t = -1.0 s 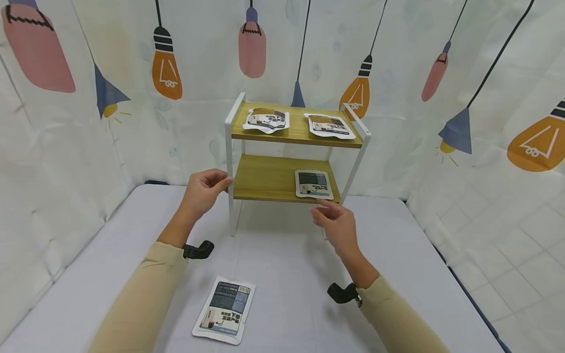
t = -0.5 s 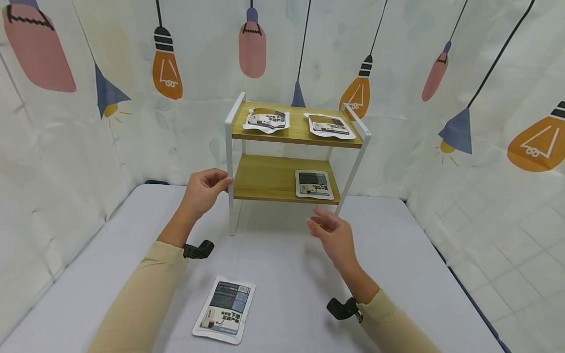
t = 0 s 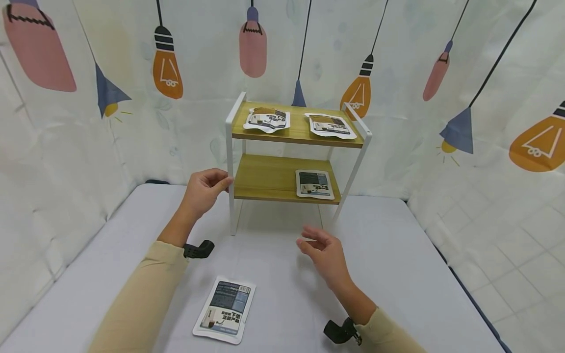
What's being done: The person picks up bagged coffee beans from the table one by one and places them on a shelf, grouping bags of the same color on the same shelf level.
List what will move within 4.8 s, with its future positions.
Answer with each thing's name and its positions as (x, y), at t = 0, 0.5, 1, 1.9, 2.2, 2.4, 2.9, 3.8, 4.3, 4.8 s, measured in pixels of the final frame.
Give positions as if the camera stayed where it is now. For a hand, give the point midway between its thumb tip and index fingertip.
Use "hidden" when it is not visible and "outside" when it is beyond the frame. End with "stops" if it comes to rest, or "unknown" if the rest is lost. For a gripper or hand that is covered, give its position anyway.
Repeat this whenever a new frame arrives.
right hand: (290, 236) (273, 261) (255, 284) (236, 296) (233, 301) (228, 305) (221, 309) stops

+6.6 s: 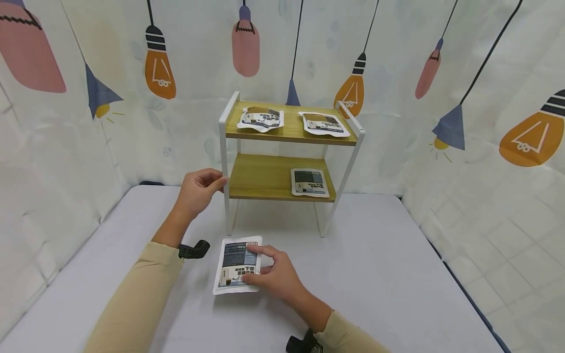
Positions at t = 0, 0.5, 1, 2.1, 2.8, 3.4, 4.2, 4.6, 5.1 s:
white coffee bag with dark blue label: (238, 265) (248, 243) (253, 228) (257, 210) (256, 205) (257, 199) (258, 192) (258, 189) (258, 186)
right hand: (233, 265) (245, 243) (251, 229) (253, 213) (252, 212) (252, 206) (251, 202) (252, 200) (252, 197)

